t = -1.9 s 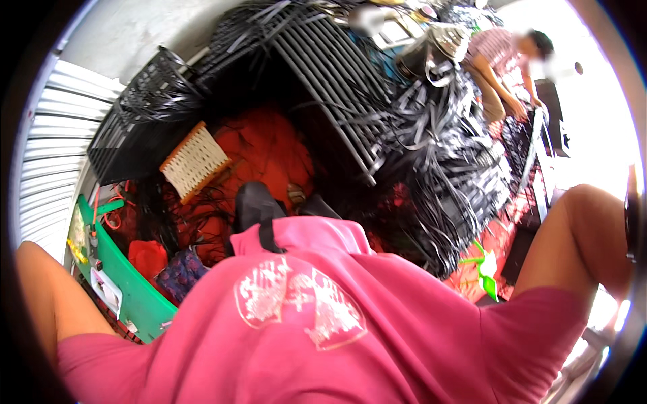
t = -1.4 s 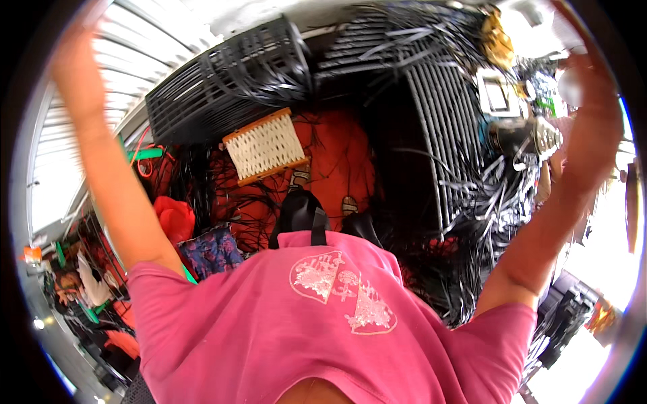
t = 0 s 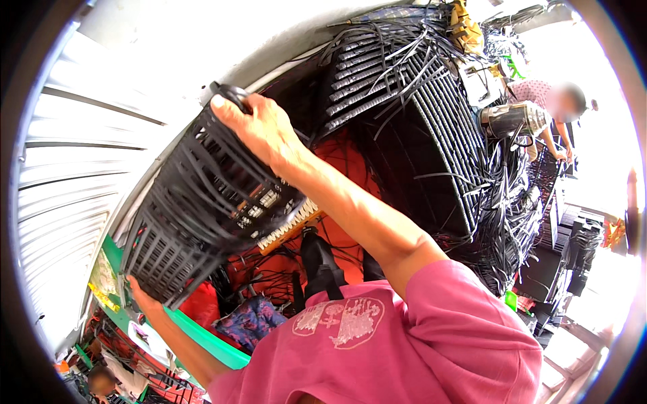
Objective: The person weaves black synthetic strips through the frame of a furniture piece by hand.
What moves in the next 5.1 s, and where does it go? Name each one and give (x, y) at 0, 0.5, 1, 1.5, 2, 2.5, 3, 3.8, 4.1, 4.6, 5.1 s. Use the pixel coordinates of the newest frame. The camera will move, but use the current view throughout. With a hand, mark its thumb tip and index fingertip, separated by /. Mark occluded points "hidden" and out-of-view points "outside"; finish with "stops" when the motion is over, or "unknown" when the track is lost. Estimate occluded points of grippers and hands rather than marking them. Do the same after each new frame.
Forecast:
black slatted furniture frame: (202, 202) (303, 328) (449, 378) outside (437, 363) (415, 322) (425, 340) (449, 369) (449, 369) (436, 348) (423, 330)
bunch of black weaving strips: hidden hidden hidden hidden hidden hidden (442, 348) (462, 351) (464, 318) (456, 321) (427, 345)
left hand: (127, 274)/(136, 266) (123, 403)/(121, 383) unknown
right hand: (213, 103)/(228, 110) (520, 321)/(461, 260) (546, 319)/(531, 313) (509, 385)/(509, 380) (464, 370)/(463, 365) (440, 345)/(440, 337) (434, 357)/(439, 351) (480, 378)/(482, 377) unknown

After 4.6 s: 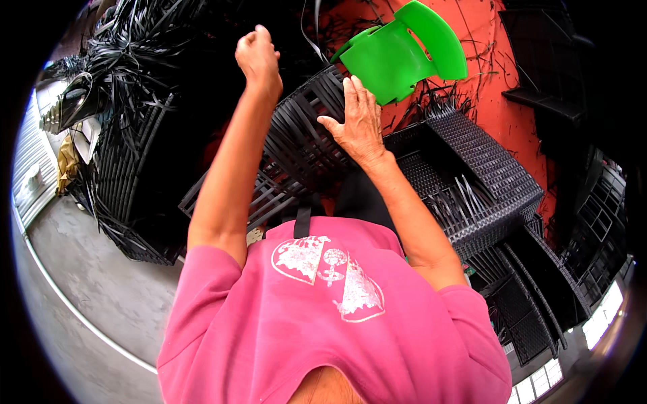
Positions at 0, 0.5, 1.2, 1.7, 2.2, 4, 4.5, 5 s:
black slatted furniture frame: (288, 146) (269, 159) stops
bunch of black weaving strips: (311, 35) (338, 104) (349, 127) (141, 152) (266, 90) (393, 146) (411, 80) (423, 158)
left hand: (263, 28)/(265, 34) (328, 120)/(330, 114) (344, 192)/(373, 183) (130, 208)/(180, 245) (93, 20)/(70, 47) (378, 175)/(371, 184) (338, 112)/(344, 99) (301, 123)/(297, 115)
right hand: (328, 115)/(351, 80) (351, 119)/(360, 103) (358, 48)/(333, 50) (341, 54)/(328, 61) (351, 38)/(265, 141) (417, 138)/(412, 125) (445, 55)/(455, 64) (443, 129)/(443, 132)

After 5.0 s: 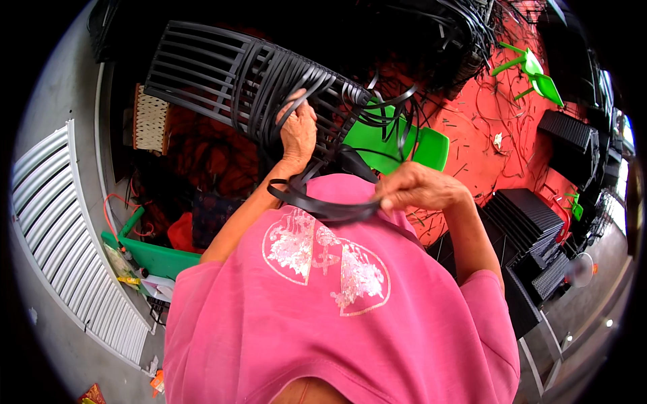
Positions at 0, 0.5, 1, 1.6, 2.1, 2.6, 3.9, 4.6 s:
black slatted furniture frame: (253, 86) (251, 86) (250, 87) (255, 58) (264, 44) (264, 48) (258, 86) (261, 60)
bunch of black weaving strips: (344, 209) (312, 131) (295, 144) (282, 78) (295, 50) (304, 59) (390, 85) (358, 73)
left hand: (302, 96)/(307, 89) (318, 101)/(314, 94) (315, 129)/(325, 132) (303, 91)/(308, 88) (330, 55)/(333, 50) (340, 52)/(343, 58) (333, 79)/(326, 90) (360, 54)/(359, 60)
right hand: (384, 208)/(379, 210) (329, 111)/(330, 103) (314, 123)/(316, 118) (303, 85)/(305, 79) (308, 57)/(318, 52) (318, 65)/(327, 60) (414, 85)/(396, 92) (360, 89)/(361, 90)

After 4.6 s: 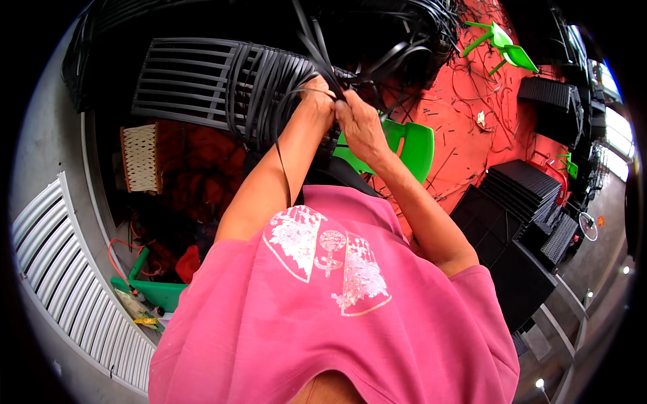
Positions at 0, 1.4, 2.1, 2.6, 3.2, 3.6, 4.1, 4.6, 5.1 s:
black slatted furniture frame: (238, 89) (235, 105) (234, 109) (236, 110) (236, 116) (232, 119) (233, 122) stops
bunch of black weaving strips: (334, 86) (328, 77) (314, 91) (320, 97) (326, 106) (324, 110) (319, 106) (315, 105) (331, 113)
left hand: (331, 66)/(332, 71) (325, 89)/(321, 103) (322, 96)/(322, 102) (319, 99)/(318, 108) (322, 98)/(320, 108) (318, 104)/(317, 110) (318, 130)/(321, 117) (328, 139)/(325, 120) (327, 151)/(325, 127)
right hand: (338, 102)/(339, 103) (335, 83)/(333, 83) (331, 105)/(324, 92) (337, 106)/(329, 95) (333, 104)/(328, 103) (332, 109)/(328, 108) (333, 109)/(331, 110) (342, 110)/(329, 100) (336, 110)/(332, 113)

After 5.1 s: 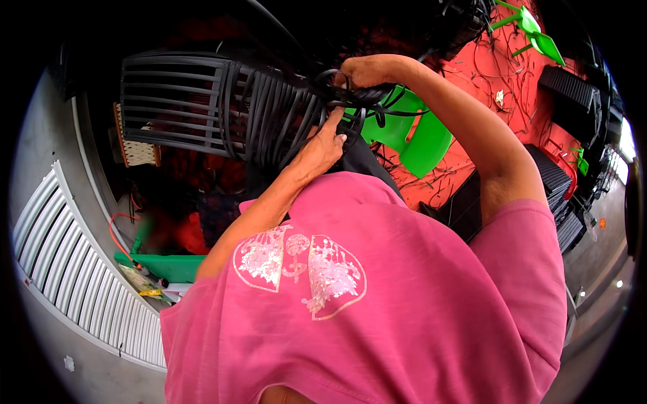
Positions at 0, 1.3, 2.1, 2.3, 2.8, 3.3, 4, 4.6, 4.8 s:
black slatted furniture frame: (233, 106) (231, 117) (230, 122) (229, 123) (231, 122) (232, 121) (227, 123) (228, 127) (228, 129)
bunch of black weaving strips: (349, 93) (361, 108) (361, 140) (363, 139) (374, 112) (354, 152) (345, 142) (341, 153) (332, 149)
left hand: (342, 136)/(341, 108) (327, 130)/(334, 133) (324, 134)/(323, 143) (322, 135)/(320, 144) (322, 135)/(325, 141) (325, 130)/(326, 137) stops
right hand: (355, 91)/(349, 92) (391, 63)/(393, 63) (340, 132)/(318, 132) (346, 130)/(339, 130) (474, 51)/(480, 51) (337, 124)/(322, 121) (331, 104)/(329, 96) (349, 141)/(336, 114) (347, 139)/(337, 112)

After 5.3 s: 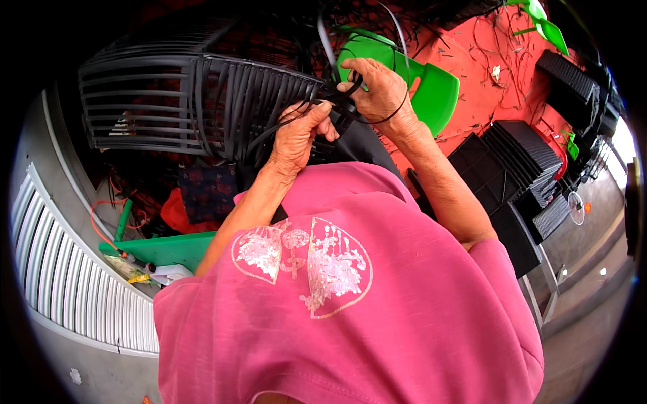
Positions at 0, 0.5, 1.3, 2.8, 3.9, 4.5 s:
bunch of black weaving strips: (342, 93) (354, 100) (323, 94) (323, 102) (307, 79) (318, 86)
left hand: (325, 104)/(327, 113) (328, 106)/(331, 109) (328, 103)/(327, 110) (318, 106)/(322, 113) (319, 104)/(315, 120) (314, 100)/(316, 109)
right hand: (349, 84)/(348, 66) (367, 139)/(357, 96) (343, 103)/(346, 100) (328, 106)/(343, 97) (321, 98)/(324, 80) (341, 100)/(318, 99)

